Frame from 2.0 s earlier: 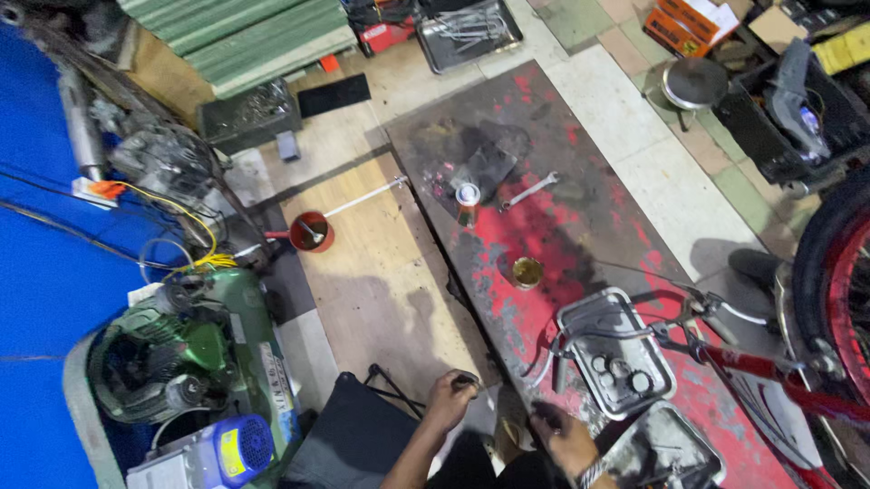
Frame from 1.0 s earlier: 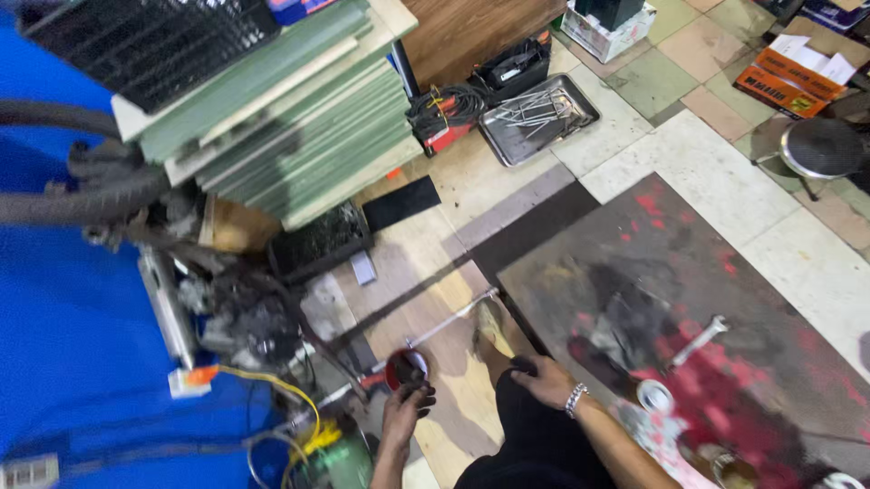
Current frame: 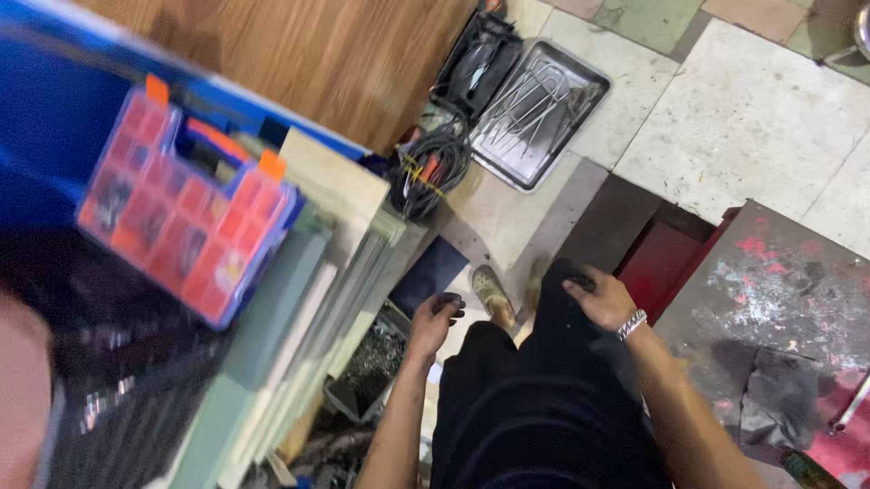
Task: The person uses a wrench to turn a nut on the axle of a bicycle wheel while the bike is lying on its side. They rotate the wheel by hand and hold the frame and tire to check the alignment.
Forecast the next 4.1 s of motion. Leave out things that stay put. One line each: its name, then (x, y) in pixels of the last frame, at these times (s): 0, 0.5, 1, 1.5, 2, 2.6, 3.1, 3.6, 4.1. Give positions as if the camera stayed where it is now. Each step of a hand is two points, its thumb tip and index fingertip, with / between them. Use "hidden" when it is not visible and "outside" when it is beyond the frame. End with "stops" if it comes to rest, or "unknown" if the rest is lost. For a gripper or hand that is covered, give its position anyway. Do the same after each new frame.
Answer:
left hand: (454, 303)/(458, 299) (453, 241)/(457, 238) (463, 233)/(466, 227) (473, 227)/(475, 222) (552, 247)/(556, 251) (452, 409)/(459, 410) outside outside outside
right hand: (566, 285)/(576, 271) (568, 245)/(579, 240) (572, 247)/(578, 243) (575, 256)/(588, 252) (565, 366)/(581, 368) (421, 436)/(436, 440) outside outside outside

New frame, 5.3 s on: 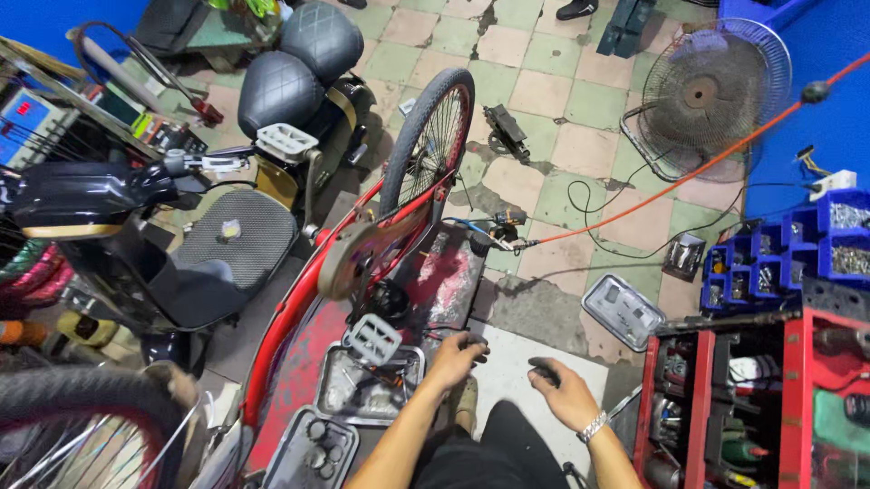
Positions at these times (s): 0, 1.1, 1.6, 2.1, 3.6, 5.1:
left hand: (481, 347)/(483, 345) (480, 226)/(481, 227) (474, 224)/(475, 226) (475, 224)/(474, 227) (471, 247)/(469, 250) (608, 283)/(606, 291)
right hand: (532, 376)/(534, 364) (493, 189)/(487, 196) (451, 207)/(448, 215) (453, 202)/(450, 208) (462, 216)/(460, 223) (576, 271)/(577, 280)

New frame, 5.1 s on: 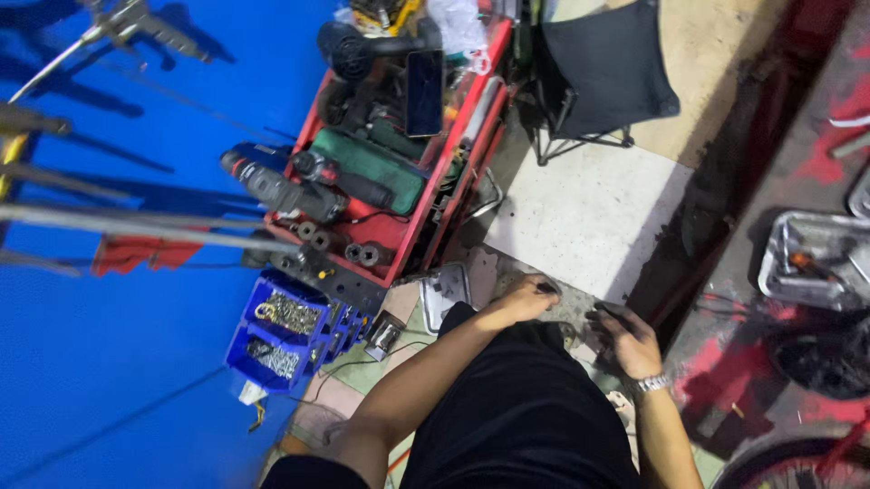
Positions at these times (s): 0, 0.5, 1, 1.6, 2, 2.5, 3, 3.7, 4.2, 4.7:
metal combination wrench: hidden hidden hidden hidden hidden (760, 223) (760, 233) (692, 348) (613, 483) outside
left hand: (556, 297)/(552, 290) (565, 277)/(564, 277) (655, 259)/(655, 257) (692, 242)/(687, 241) (719, 236)/(731, 227) (726, 231)/(729, 224) (729, 233)/(725, 228) (728, 271)/(721, 270) (739, 404)/(730, 403) (776, 415)/(776, 406)
right hand: (605, 316)/(599, 306) (624, 296)/(619, 286) (680, 289)/(674, 285) (703, 281)/(697, 279) (689, 302)/(683, 297) (654, 279)/(648, 279) (652, 282)/(646, 282) (699, 285)/(738, 308) outside/(602, 461) outside

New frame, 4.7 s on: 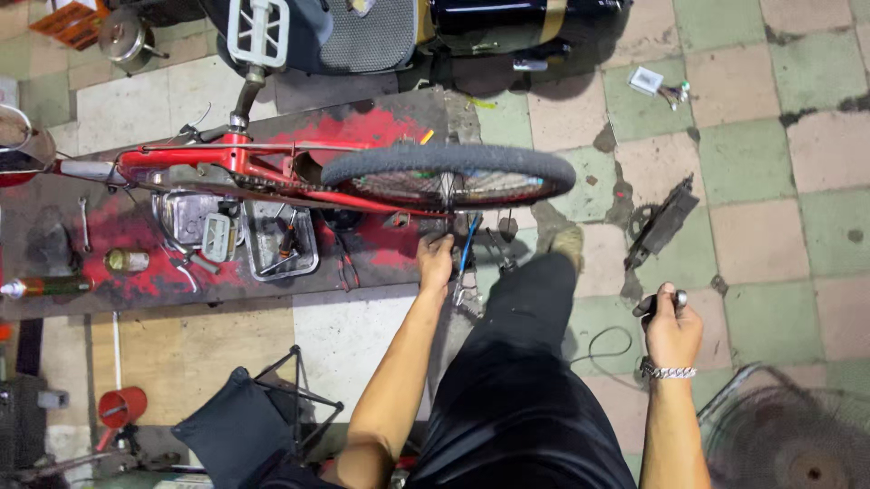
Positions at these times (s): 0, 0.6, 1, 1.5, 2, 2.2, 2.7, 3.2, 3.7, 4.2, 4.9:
metal combination wrench: (665, 302) (616, 145) (570, 114) (550, 115) (509, 134) (501, 129) (498, 128) (501, 119) (447, 92) (434, 126) (497, 132)
left hand: (448, 234)/(443, 231) (459, 248)/(465, 249) (455, 239)/(460, 242) (458, 227)/(467, 231) (454, 221)/(464, 225) (452, 217)/(467, 219) (453, 216)/(470, 217) (450, 217)/(467, 216) (448, 210)/(460, 213) (449, 209)/(464, 213) (452, 213)/(470, 217)
right hand: (666, 285)/(644, 306) (601, 142)/(613, 155) (565, 124)/(557, 131) (520, 122)/(525, 124) (498, 135)/(488, 130) (497, 133)/(486, 130) (493, 131)/(481, 128) (494, 124)/(475, 120) (452, 77)/(442, 82) (421, 122)/(423, 116) (491, 140)/(484, 138)

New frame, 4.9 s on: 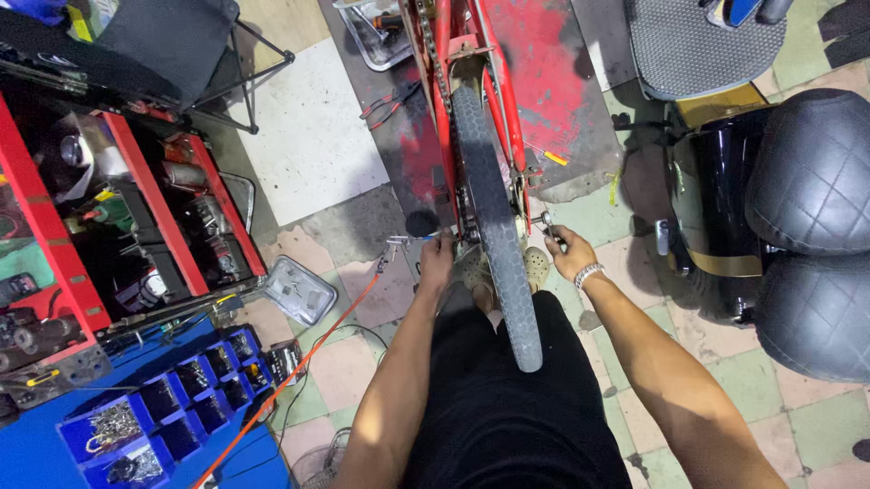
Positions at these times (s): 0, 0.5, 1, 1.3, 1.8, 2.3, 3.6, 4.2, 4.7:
metal combination wrench: (559, 244) (565, 268) (560, 233) (554, 216) (563, 210) (563, 209) (567, 208) stops
left hand: (448, 230)/(453, 246) (450, 227)/(453, 248) (451, 228)/(457, 243) (454, 228)/(459, 239) (462, 240)/(449, 229) (486, 239)/(482, 233) (490, 273)/(477, 243) (498, 273)/(483, 246) (498, 277)/(487, 251)
right hand: (548, 241)/(551, 231) (575, 289)/(584, 273) (585, 225)/(591, 212) (572, 188)/(577, 193) (571, 201)/(574, 202) (570, 198)/(578, 203) (578, 195)/(580, 196) stops

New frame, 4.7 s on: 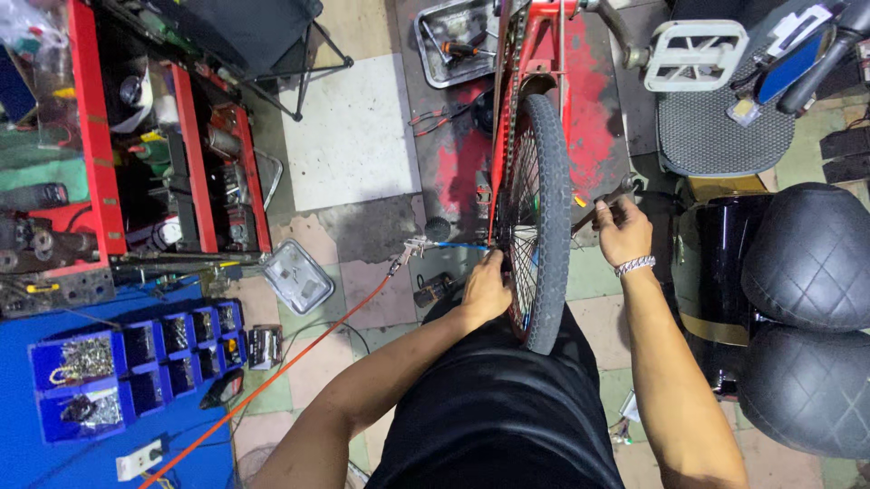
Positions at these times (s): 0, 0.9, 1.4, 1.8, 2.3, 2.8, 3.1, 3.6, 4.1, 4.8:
metal combination wrench: (606, 204) (601, 194) (596, 194) (602, 201) (610, 186) (610, 202) stops
left hand: (507, 279)/(499, 254) (508, 267)/(492, 222) (502, 251)/(492, 222) (486, 255)/(483, 237) (431, 307)/(435, 297) (436, 293)/(440, 284) (428, 284)/(431, 276) (383, 227)/(388, 233) (392, 217)/(398, 215) (379, 216)/(384, 215)
right hand: (598, 203)/(601, 209) (594, 196)/(598, 199) (591, 200)/(594, 205) (591, 207)/(595, 205) (578, 206)/(582, 194) (586, 229)/(609, 206) (612, 259)/(654, 234) (400, 200)/(418, 171) (405, 206)/(420, 191) (401, 216)/(411, 203)

